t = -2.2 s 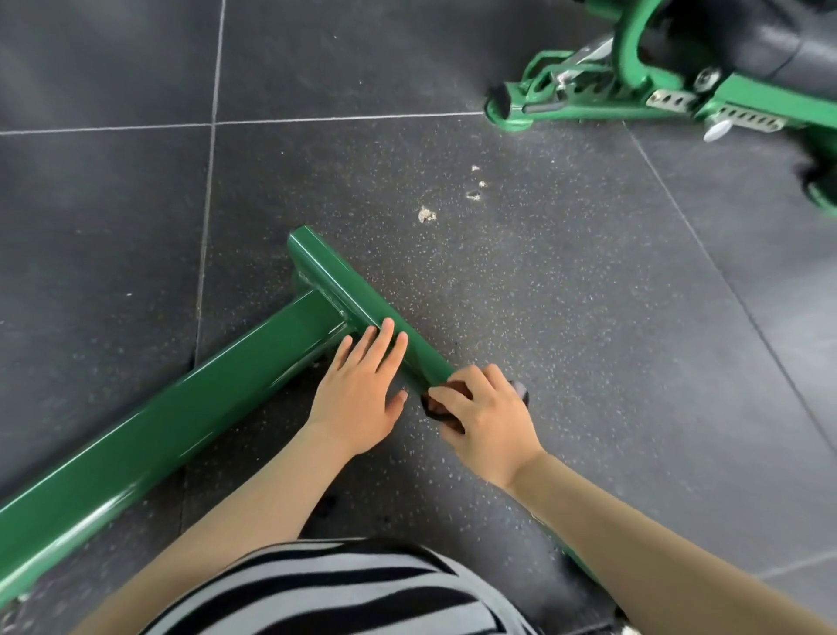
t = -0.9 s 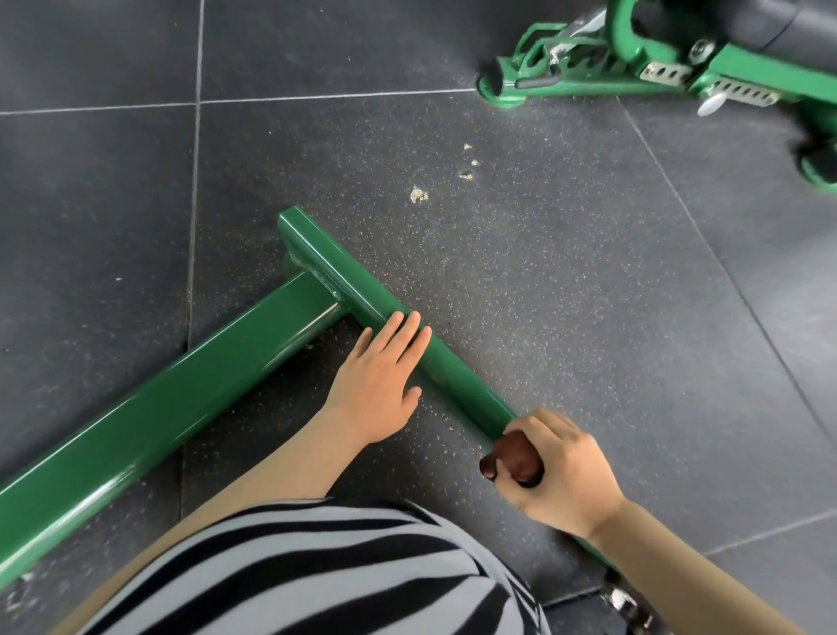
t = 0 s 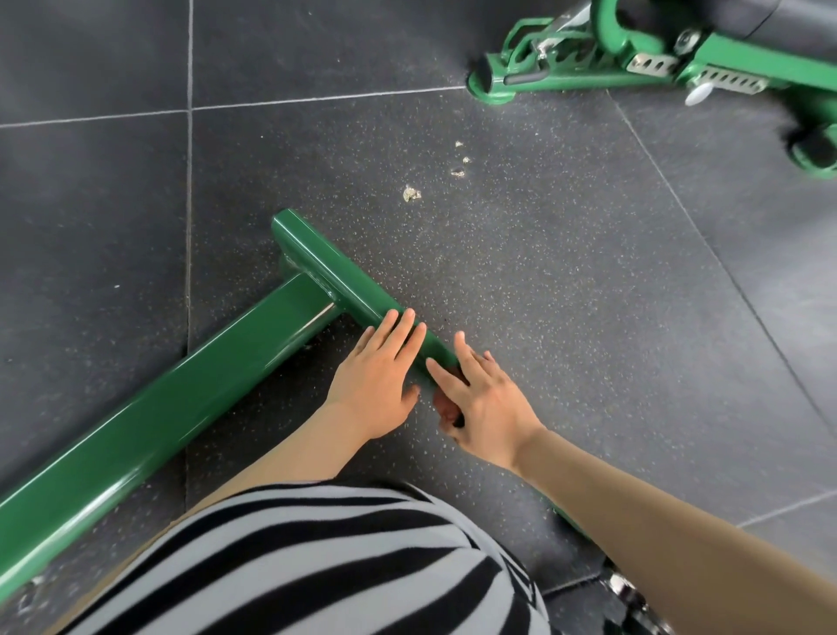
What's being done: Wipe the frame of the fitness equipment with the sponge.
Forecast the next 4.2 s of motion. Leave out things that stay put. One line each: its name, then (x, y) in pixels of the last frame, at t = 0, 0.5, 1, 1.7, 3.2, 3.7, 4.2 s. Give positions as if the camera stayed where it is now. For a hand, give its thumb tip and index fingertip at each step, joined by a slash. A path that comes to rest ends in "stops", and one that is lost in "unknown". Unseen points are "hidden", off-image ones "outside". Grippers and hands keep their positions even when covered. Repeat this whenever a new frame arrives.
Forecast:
reddish-brown cleaning sponge cloth: (449, 407) (470, 436) (488, 438) outside hidden hidden hidden
left hand: (418, 379)/(419, 318) (430, 392)/(440, 334) (447, 397)/(455, 337) outside unknown
right hand: (447, 426)/(437, 364) (469, 436)/(460, 390) (481, 438)/(479, 390) outside unknown

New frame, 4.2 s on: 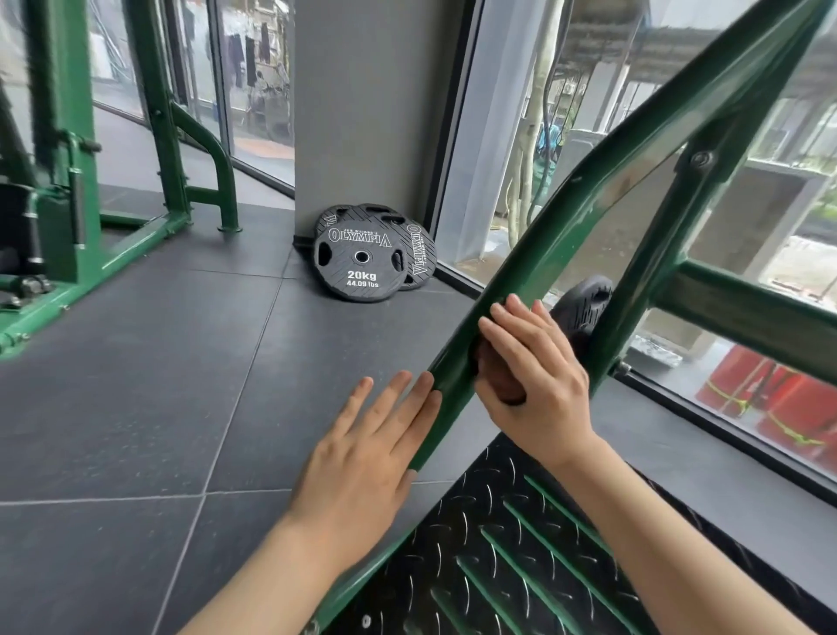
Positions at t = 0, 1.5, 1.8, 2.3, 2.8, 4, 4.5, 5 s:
reddish-brown cleaning sponge cloth: (500, 371) hidden hidden outside (478, 263) (596, 243) (609, 205) (599, 251)

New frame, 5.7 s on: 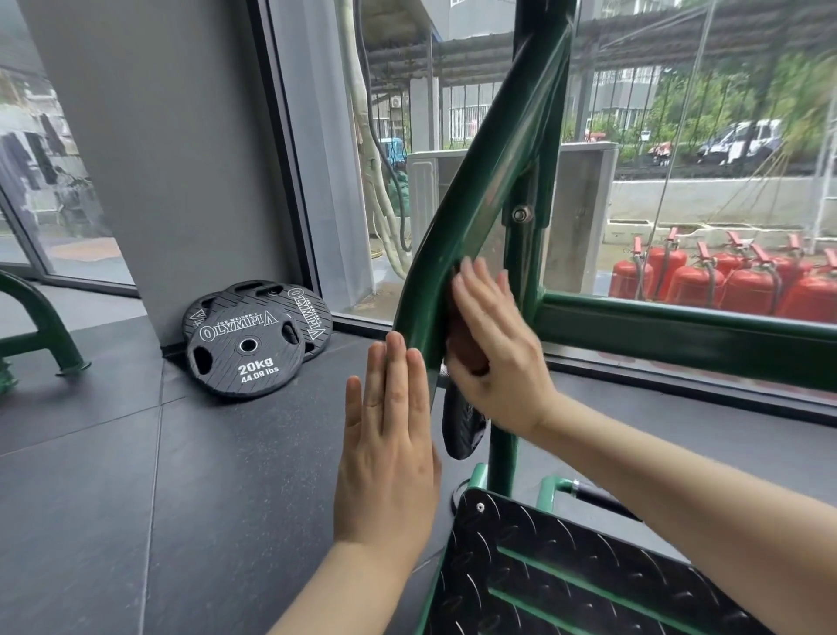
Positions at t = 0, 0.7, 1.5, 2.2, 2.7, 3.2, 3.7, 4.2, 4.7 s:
reddish-brown cleaning sponge cloth: (466, 340) (466, 364) (462, 379) (487, 434) (642, 564) (675, 617) (501, 561) (412, 537) (109, 481)
left hand: (418, 436)/(402, 348) (414, 438)/(400, 347) (413, 434)/(399, 349) (439, 456)/(407, 371) (596, 625)/(550, 526) outside/(566, 583) outside/(410, 548) (377, 634)/(342, 544) outside/(2, 571)
right hand: (450, 331)/(464, 276) (450, 345)/(442, 326) (445, 372)/(439, 326) (472, 427)/(471, 372) (624, 553)/(621, 496) (662, 610)/(653, 559) (480, 541)/(477, 489) (395, 529)/(387, 482) (107, 463)/(73, 416)

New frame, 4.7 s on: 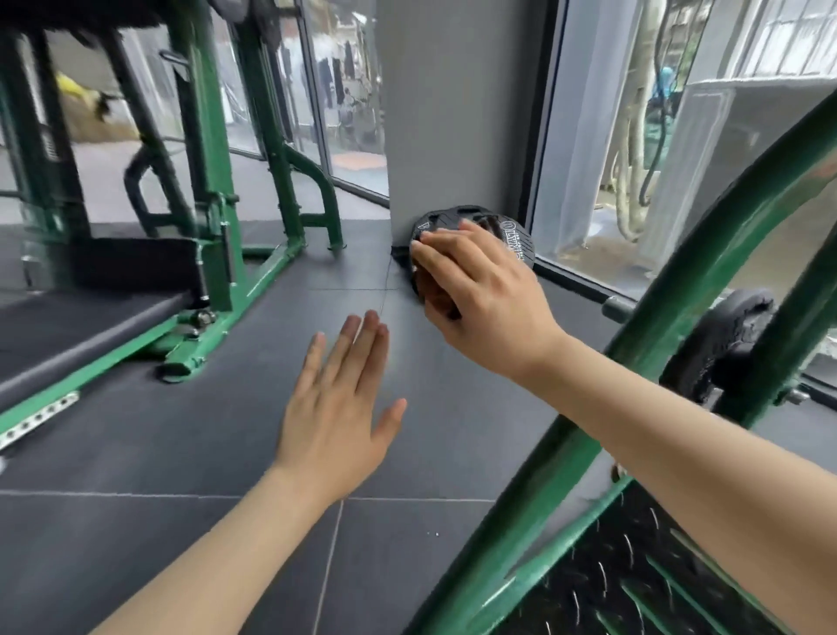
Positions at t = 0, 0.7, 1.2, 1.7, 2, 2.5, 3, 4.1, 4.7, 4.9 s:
reddish-brown cleaning sponge cloth: (437, 292) (496, 246) (524, 262) (521, 261) (524, 262) (524, 171) outside outside outside hidden
left hand: (396, 395)/(372, 323) (474, 317)/(457, 260) (485, 296)/(479, 240) (493, 280)/(501, 233) (487, 258)/(496, 212) (498, 179)/(509, 145) outside outside outside unknown
right hand: (438, 280)/(431, 242) (511, 267)/(516, 246) (528, 260)/(534, 239) (528, 256)/(534, 232) (527, 259)/(536, 230) (527, 161)/(539, 141) outside outside outside unknown

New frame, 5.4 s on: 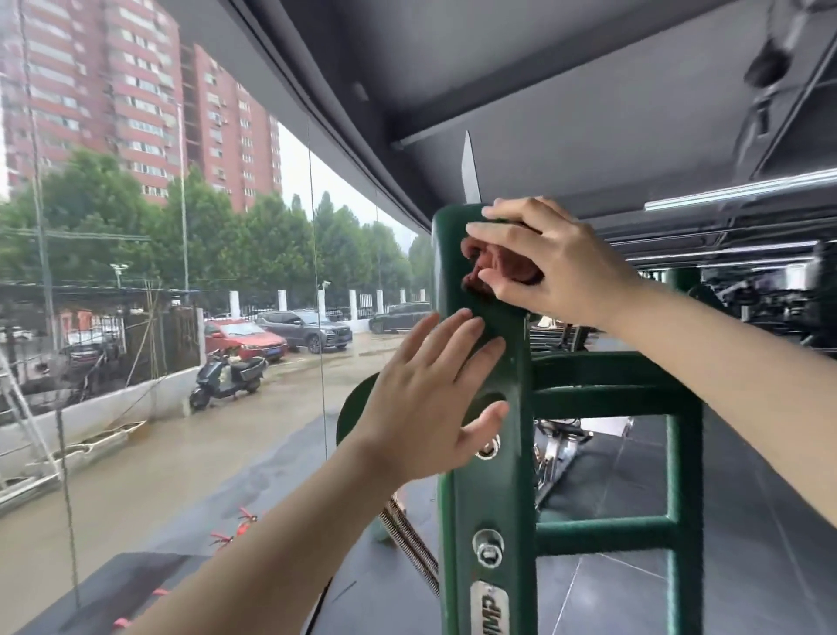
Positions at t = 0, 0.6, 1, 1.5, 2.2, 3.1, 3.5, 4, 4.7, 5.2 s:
reddish-brown cleaning sponge cloth: (498, 263) (488, 237) (496, 221) (483, 221) (538, 443) (545, 560) outside outside outside outside
left hand: (494, 396)/(483, 339) (491, 398)/(498, 354) (494, 402)/(497, 352) (493, 413)/(500, 376) (493, 484)/(481, 418) outside/(464, 543) outside outside outside outside
right hand: (484, 271)/(474, 226) (464, 243)/(469, 234) (467, 226)/(472, 215) (464, 231)/(455, 220) (516, 441)/(509, 417) (524, 555)/(526, 518) outside outside outside outside

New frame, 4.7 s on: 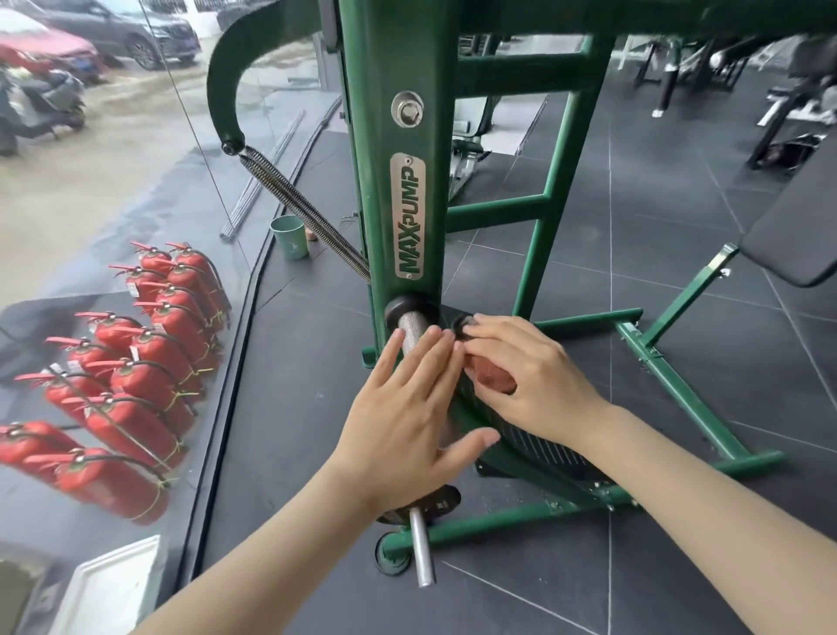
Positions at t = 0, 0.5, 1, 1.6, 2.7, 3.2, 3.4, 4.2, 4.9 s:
reddish-brown cleaning sponge cloth: (488, 369) (621, 401) (662, 449) (495, 430) (432, 414) (466, 443) (470, 433) (523, 478) (524, 513)
left hand: (488, 425)/(451, 343) (641, 453)/(584, 370) (653, 483)/(625, 414) (475, 453)/(476, 415) (403, 427)/(396, 382) (432, 469)/(420, 429) (453, 467)/(438, 432) (492, 459)/(481, 433) (502, 526)/(494, 501)
right hand: (477, 376)/(466, 343) (607, 400)/(598, 369) (649, 441)/(643, 419) (488, 434)/(485, 417) (425, 413)/(421, 403) (460, 435)/(456, 429) (464, 434)/(462, 422) (519, 471)/(518, 463) (520, 520)/(520, 503)

